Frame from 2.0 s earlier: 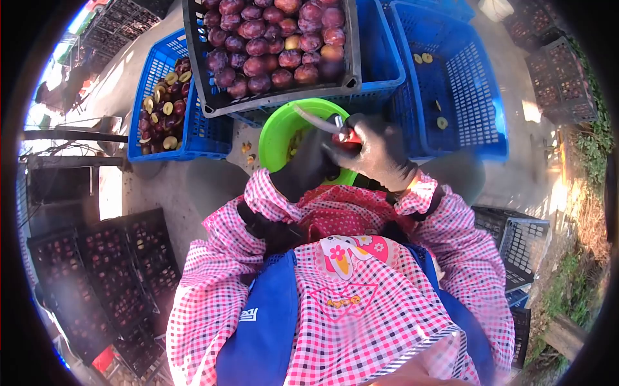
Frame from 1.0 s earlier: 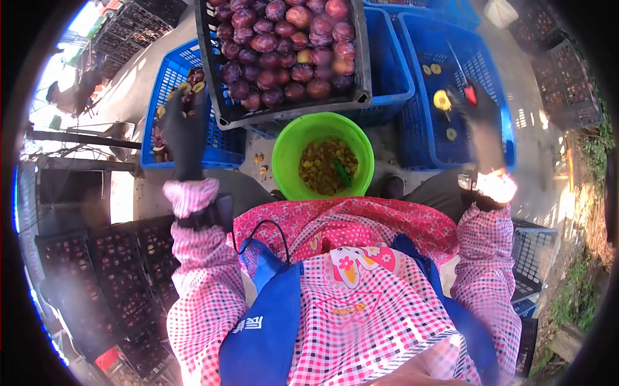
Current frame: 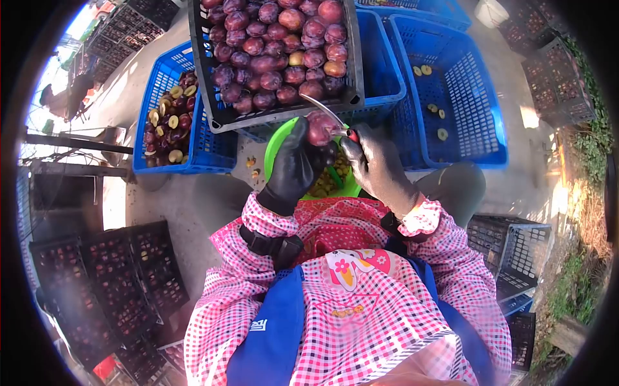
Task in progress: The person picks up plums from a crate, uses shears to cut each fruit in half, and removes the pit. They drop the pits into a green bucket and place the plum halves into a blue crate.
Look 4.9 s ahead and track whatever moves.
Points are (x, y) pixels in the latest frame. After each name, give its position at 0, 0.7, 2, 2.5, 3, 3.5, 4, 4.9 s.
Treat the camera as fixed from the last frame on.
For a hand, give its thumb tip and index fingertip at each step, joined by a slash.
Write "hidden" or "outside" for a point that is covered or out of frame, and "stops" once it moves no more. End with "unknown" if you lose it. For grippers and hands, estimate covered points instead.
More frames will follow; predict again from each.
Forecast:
red-handled curved knife: (339, 124) (336, 129) (329, 144) (331, 142) (326, 142) (344, 114) (353, 118) (360, 114)
reddish purple plum: (320, 128) (328, 138) (322, 132) (321, 129) (318, 132) (338, 147) (343, 145) (353, 137)
left hand: (298, 121)/(323, 117) (310, 132)/(329, 129) (317, 133)/(325, 122) (319, 137)/(318, 118) (321, 143)/(313, 120) (321, 141)/(339, 141) (317, 135)/(338, 144) (331, 130)/(342, 137)
right hand: (344, 143)/(349, 137) (340, 151)/(346, 149) (332, 158)/(339, 148) (333, 161)/(339, 151) (329, 162)/(337, 155) (323, 145)/(335, 124) (331, 146)/(346, 131) (339, 138)/(351, 130)

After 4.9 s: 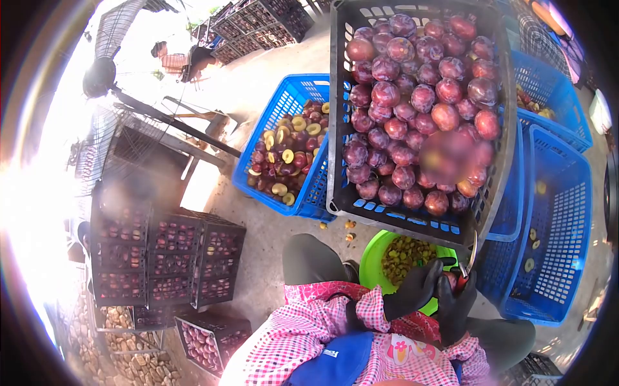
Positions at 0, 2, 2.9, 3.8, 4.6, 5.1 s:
red-handled curved knife: (470, 262) (436, 291) (537, 292) (462, 302) (442, 306) (441, 305)
reddish purple plum: (454, 282) (407, 329) hidden hidden hidden hidden
small purple plum: hidden hidden (401, 156) (429, 301) (429, 310) (429, 296)
left hand: (439, 267)/(445, 272) (415, 316)/(436, 301) (416, 159)/(409, 144) (417, 296)/(438, 278) (426, 308)/(439, 295) (418, 292)/(435, 283)
right hand: (442, 279)/(455, 273) (417, 310)/(431, 293) (519, 304)/(533, 293) (455, 321)/(455, 314) (435, 320)/(443, 320) (444, 317)/(433, 318)

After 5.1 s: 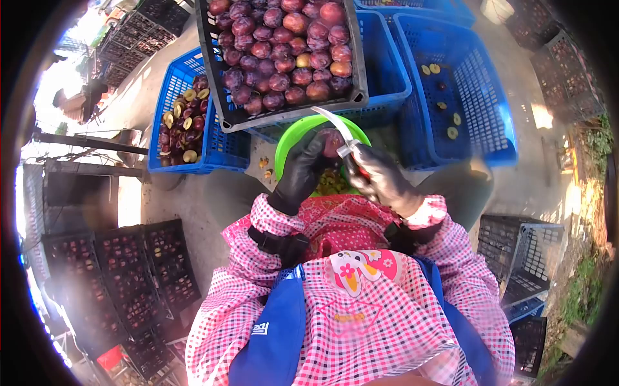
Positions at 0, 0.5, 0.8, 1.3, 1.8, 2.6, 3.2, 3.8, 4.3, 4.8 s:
red-handled curved knife: (345, 140) (336, 147) (332, 148) (338, 153) (330, 146) (344, 129) (364, 101) (451, 72) (409, 94) (338, 119)
small purple plum: (332, 143) (318, 138) (317, 137) (329, 139) (324, 136) (343, 151) (325, 147) hidden hidden hidden
purple plum: hidden hidden hidden hidden hidden hidden hidden hidden (231, 74) (324, 129)
left hand: (315, 138)/(333, 132) (310, 139)/(313, 118) (310, 140)/(309, 118) (311, 132)/(331, 128) (326, 147)/(319, 127) (325, 141)/(341, 150) (324, 147)/(337, 137) (236, 87)/(222, 76) (242, 66)/(239, 66) (298, 121)/(323, 117)
right hand: (353, 146)/(350, 161) (337, 163)/(349, 160) (334, 166)/(345, 160) (333, 161)/(341, 155) (330, 164)/(339, 156) (325, 167)/(343, 137) (370, 117)/(353, 123) (435, 81)/(448, 78) (404, 109)/(400, 100) (344, 136)/(349, 135)

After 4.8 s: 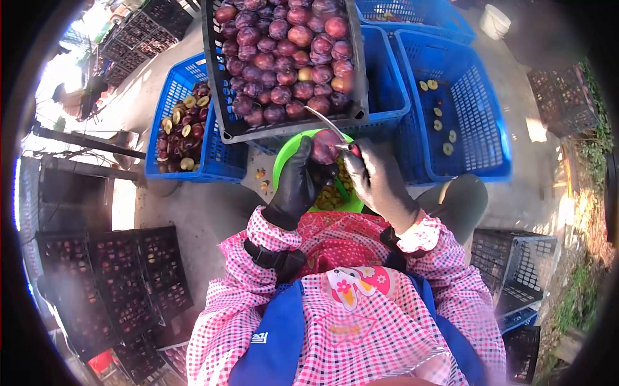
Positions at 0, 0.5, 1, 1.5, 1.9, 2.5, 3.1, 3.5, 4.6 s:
red-handled curved knife: (340, 138) (338, 151) (346, 148) (332, 165) (336, 166) (336, 159) (358, 135) (324, 183) (430, 98)
purple plum: (326, 147) (330, 158) (319, 147) (319, 150) (327, 152) (326, 147) (351, 162) (319, 158) (240, 150)
left hand: (301, 137)/(325, 134) (310, 149)/(332, 152) (310, 149)/(319, 134) (313, 152)/(320, 142) (316, 150)/(331, 142) (323, 155)/(323, 135) (334, 159)/(351, 157) (343, 171)/(355, 171) (216, 122)/(239, 129)
right hand: (347, 156)/(351, 154) (341, 167)/(351, 166) (349, 168)/(352, 161) (337, 182)/(347, 178) (335, 176)/(342, 169) (334, 178)/(343, 170) (333, 165)/(351, 140) (333, 188)/(343, 177) (406, 109)/(416, 102)

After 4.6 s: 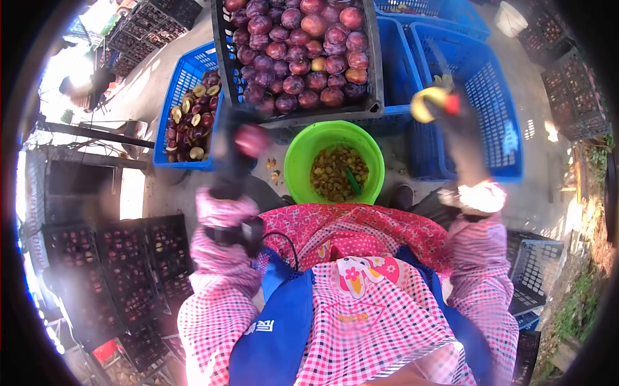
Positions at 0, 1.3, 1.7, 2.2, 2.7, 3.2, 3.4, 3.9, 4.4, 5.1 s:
red-handled curved knife: (448, 95) (378, 128) (368, 142) (368, 144) (364, 146) (359, 151) (359, 153) (362, 161) (360, 155) (368, 126)
dark red plum: hidden (349, 147) (356, 155) (357, 153) (352, 150) (344, 138) (344, 138) (355, 142) (353, 141) (363, 151)
left hand: (226, 112)/(250, 119) (331, 137)/(354, 135) (342, 148)/(361, 145) (347, 148)/(361, 148) (352, 155)/(359, 140) (342, 144)/(342, 127) (343, 146)/(343, 128) (339, 141)/(355, 132) (348, 149)/(347, 124) (344, 147)/(352, 140)
right hand: (423, 105)/(432, 97) (378, 154)/(377, 153) (372, 162)/(375, 160) (369, 165)/(372, 169) (362, 163)/(368, 164) (364, 171)/(371, 166) (361, 173)/(369, 167) (356, 171)/(365, 162) (355, 175)/(365, 165) (346, 165)/(369, 131)

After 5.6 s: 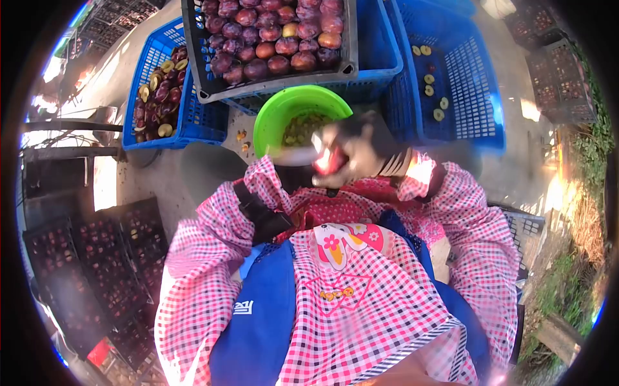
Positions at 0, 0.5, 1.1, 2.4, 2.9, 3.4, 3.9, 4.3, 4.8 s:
red-handled curved knife: (311, 155) (426, 61) (391, 55) (349, 95) (345, 106) (341, 104) (328, 117) (326, 127) (331, 130)
dark red plum: (327, 162) (192, 88) hidden hidden hidden hidden hidden hidden hidden
large purple plum: hidden hidden (299, 50) (331, 105) (331, 116) (316, 103) (309, 100) (312, 106) (321, 108)
left hand: (340, 146)/(355, 135) (189, 87)/(194, 83) (303, 55)/(297, 50) (318, 101)/(339, 95) (313, 100)/(331, 96) (289, 94)/(313, 85) (294, 98)/(300, 72) (286, 95)/(308, 83) (309, 102)/(322, 91)
right hand: (333, 164)/(333, 132) (424, 70)/(411, 73) (394, 74)/(398, 67) (349, 116)/(361, 120) (343, 125)/(353, 129) (342, 127)/(346, 125) (330, 133)/(338, 133) (320, 139)/(331, 130) (325, 142)/(330, 130)

